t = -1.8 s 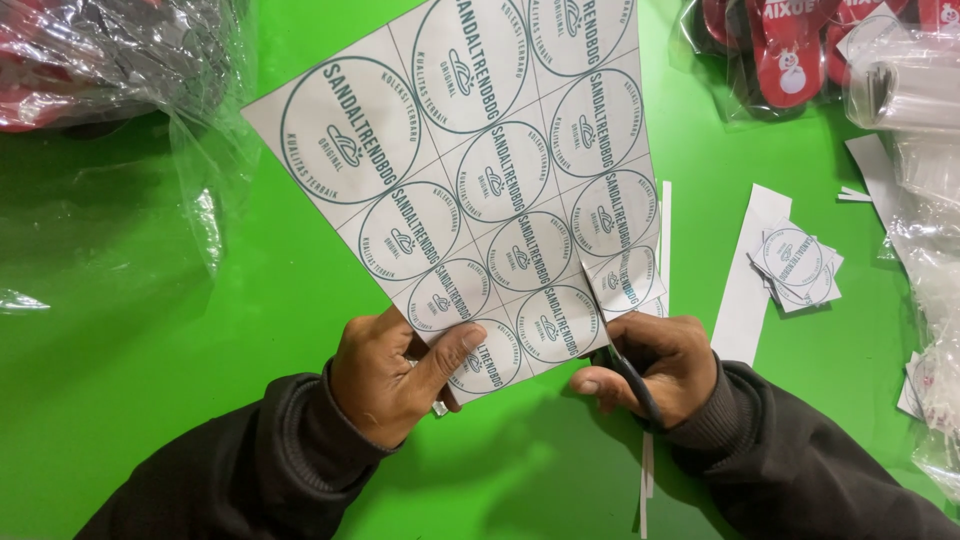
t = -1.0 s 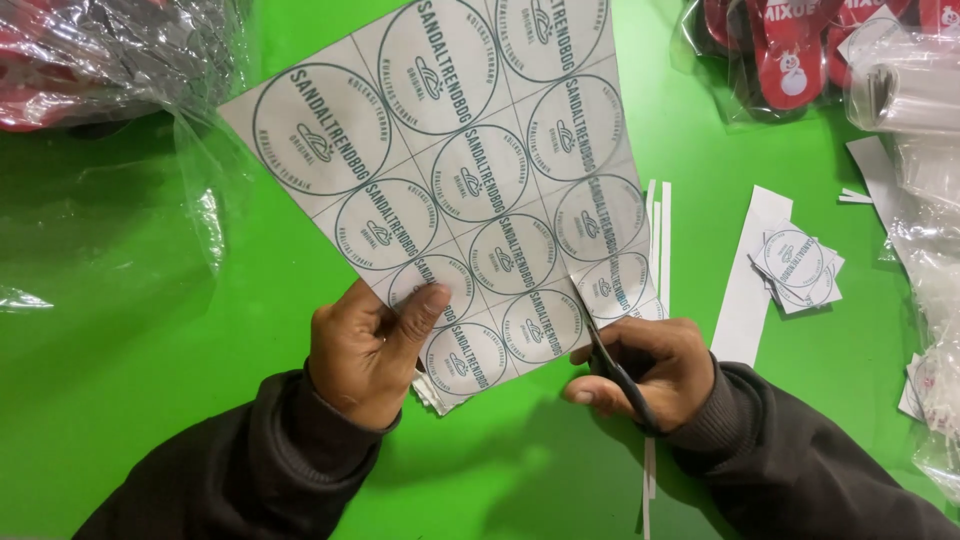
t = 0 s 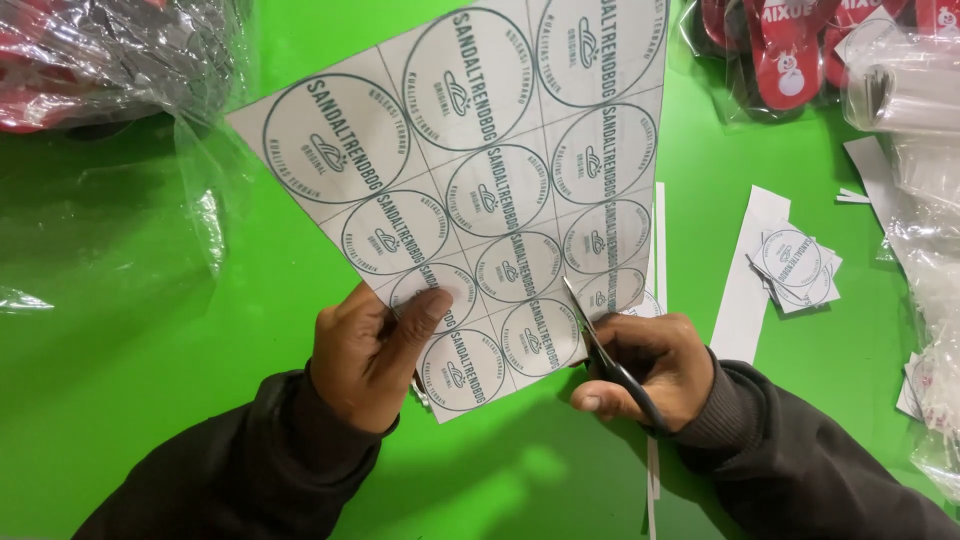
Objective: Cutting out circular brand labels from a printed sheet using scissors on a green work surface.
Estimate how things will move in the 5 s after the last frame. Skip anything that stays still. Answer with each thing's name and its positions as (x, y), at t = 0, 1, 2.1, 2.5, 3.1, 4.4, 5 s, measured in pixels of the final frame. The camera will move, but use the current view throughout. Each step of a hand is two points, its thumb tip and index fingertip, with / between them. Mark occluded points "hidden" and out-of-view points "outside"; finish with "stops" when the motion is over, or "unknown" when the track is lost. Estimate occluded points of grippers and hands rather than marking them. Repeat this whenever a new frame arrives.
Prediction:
printed label sheet: (480, 195) (492, 211) (488, 208) (511, 236) (509, 236) (520, 247) (516, 245)
left hand: (436, 294)/(424, 326) (468, 328)/(457, 340) (462, 318)/(436, 385) (470, 336)/(408, 377) (468, 334)/(407, 381) (476, 342)/(436, 380) (479, 342)/(433, 391)
right hand: (577, 386)/(588, 361) (581, 388)/(608, 368) (574, 383)/(605, 377) (580, 390)/(604, 368) (577, 385)/(603, 380) stops

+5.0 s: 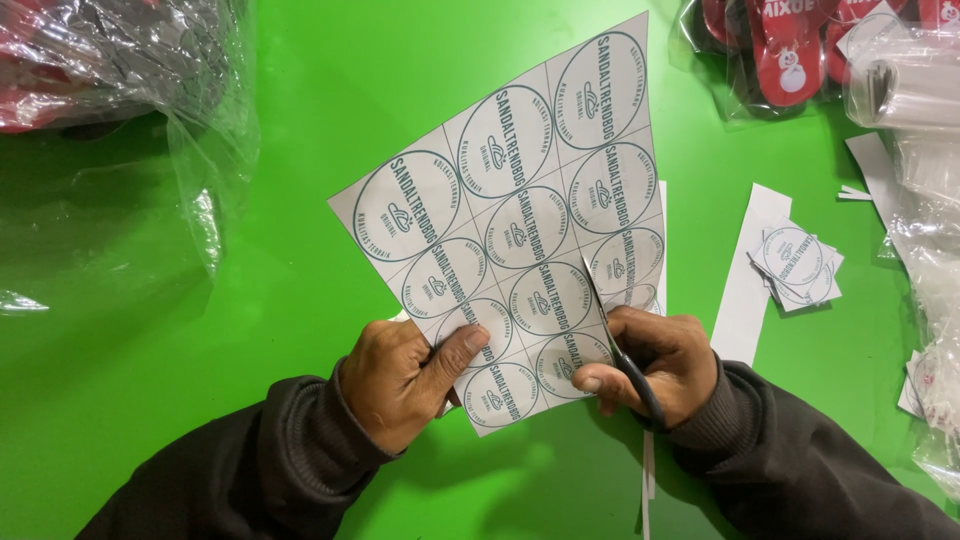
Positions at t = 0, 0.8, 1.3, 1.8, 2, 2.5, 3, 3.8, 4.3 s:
printed label sheet: (518, 240) (533, 262) (529, 263) (520, 277) (524, 284) (524, 285) (524, 287) (537, 304) (537, 301)
left hand: (480, 338)/(433, 387) (490, 353)/(457, 390) (491, 351)/(446, 397) (456, 324)/(423, 370) (464, 331)/(416, 366) (464, 331)/(409, 378) (465, 331)/(415, 374) (477, 341)/(430, 371) (477, 340)/(428, 377)
right hand: (579, 379)/(607, 373) (586, 376)/(603, 360) (580, 377)/(626, 369) (575, 394)/(614, 371) (579, 394)/(602, 366) (580, 388)/(599, 363) (578, 385)/(610, 374) stops

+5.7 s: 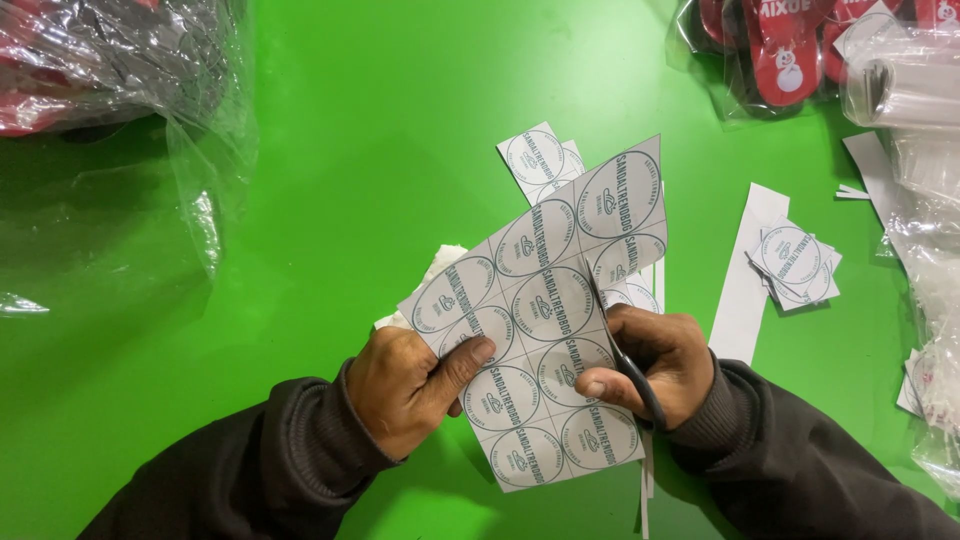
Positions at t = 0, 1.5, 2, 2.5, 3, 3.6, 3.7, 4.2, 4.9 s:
printed label sheet: (540, 322) (536, 332) (535, 335) (535, 334) (537, 344) (534, 346) (535, 346) (535, 346) (539, 364)
left hand: (484, 349)/(460, 393) (468, 333)/(416, 382) (467, 336)/(416, 382) (467, 335)/(419, 381) (472, 340)/(421, 381) (477, 343)/(442, 378) (477, 343)/(440, 378) (477, 344)/(433, 383) (482, 352)/(425, 391)

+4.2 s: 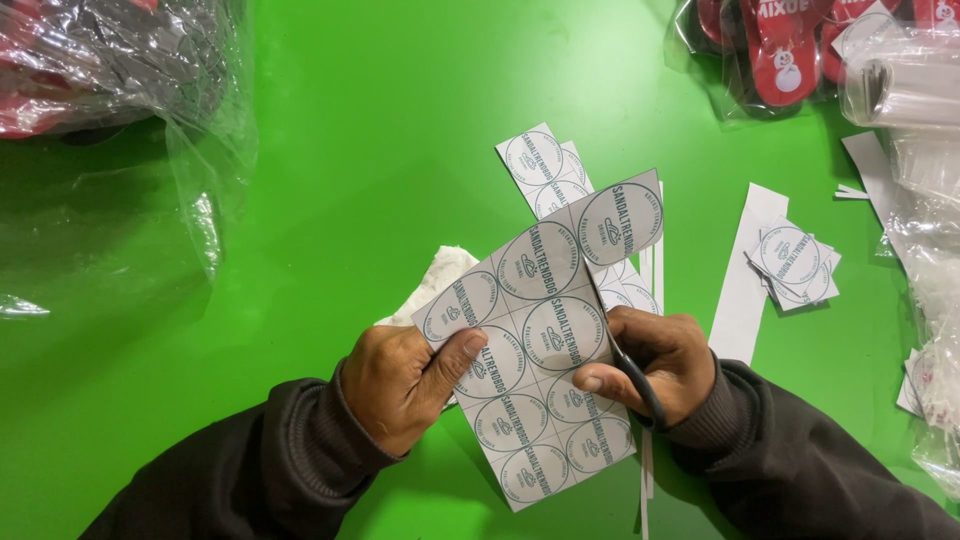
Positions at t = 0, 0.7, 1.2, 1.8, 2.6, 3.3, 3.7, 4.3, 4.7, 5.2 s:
printed label sheet: (534, 347) (537, 364) (537, 365) (533, 369) (538, 384) (537, 383) (537, 385) (544, 398) stops
left hand: (476, 345)/(433, 383) (481, 352)/(424, 391) (482, 354)/(426, 391) (488, 356)/(437, 386) (484, 357)/(427, 396) (483, 354)/(424, 395) (483, 354)/(424, 395) (494, 366)/(426, 401) stops
right hand: (580, 377)/(605, 368) (585, 380)/(592, 357) (586, 375)/(587, 352) (581, 379)/(589, 359) (588, 381)/(595, 356) (584, 376)/(599, 364) (580, 376)/(607, 368) (588, 376)/(611, 364) (584, 373)/(618, 367) (583, 373)/(621, 368)

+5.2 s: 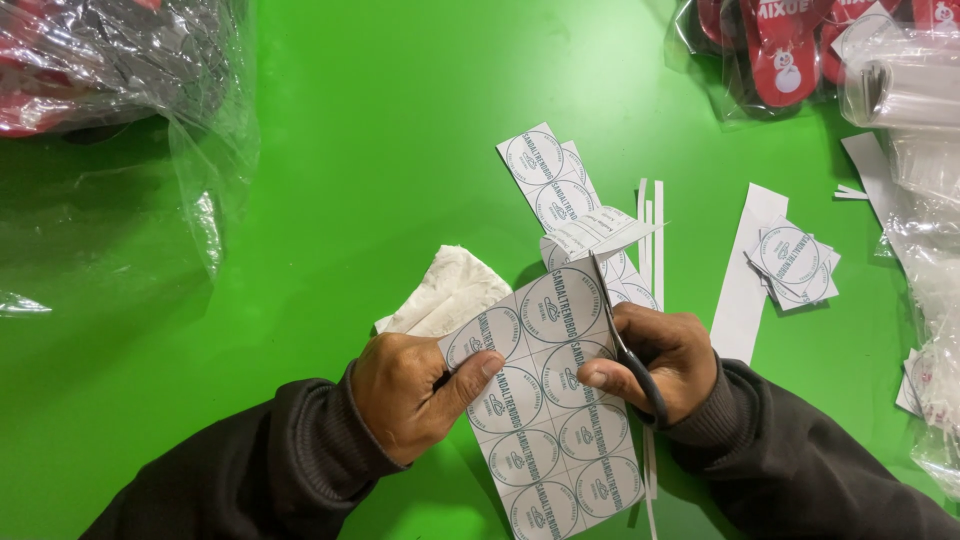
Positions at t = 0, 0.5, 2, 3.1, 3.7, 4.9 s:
printed label sheet: (545, 397) (545, 397) (425, 168) (409, 167) (445, 164) (453, 181)
black-handled scissors: (621, 349) (619, 351) (613, 361) (590, 384) (586, 391) (582, 393)
left hand: (492, 363)/(423, 402) (492, 362)/(424, 401) (426, 306)/(426, 337) (459, 348)/(438, 260) (468, 346)/(436, 310) (478, 353)/(447, 320)
right hand: (584, 371)/(621, 366) (585, 371)/(614, 364) (578, 391)/(568, 350) (552, 425)/(553, 376) (548, 433)/(549, 385) (545, 437)/(544, 385)

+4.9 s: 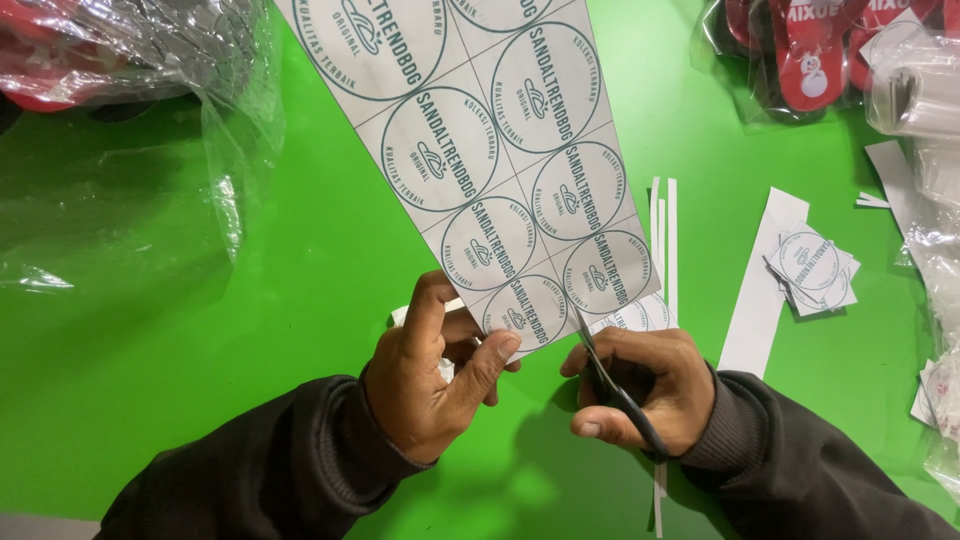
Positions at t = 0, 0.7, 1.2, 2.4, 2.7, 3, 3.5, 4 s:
printed label sheet: (492, 168) (491, 168) (487, 167) (482, 168) (504, 176) (502, 177) (501, 175) (516, 179)
left hand: (510, 341)/(479, 307) (513, 340)/(480, 309) (512, 339)/(479, 308) (511, 341)/(472, 314) (518, 347)/(492, 306) (520, 348)/(498, 302) (522, 345)/(500, 303) (532, 358)/(505, 319)

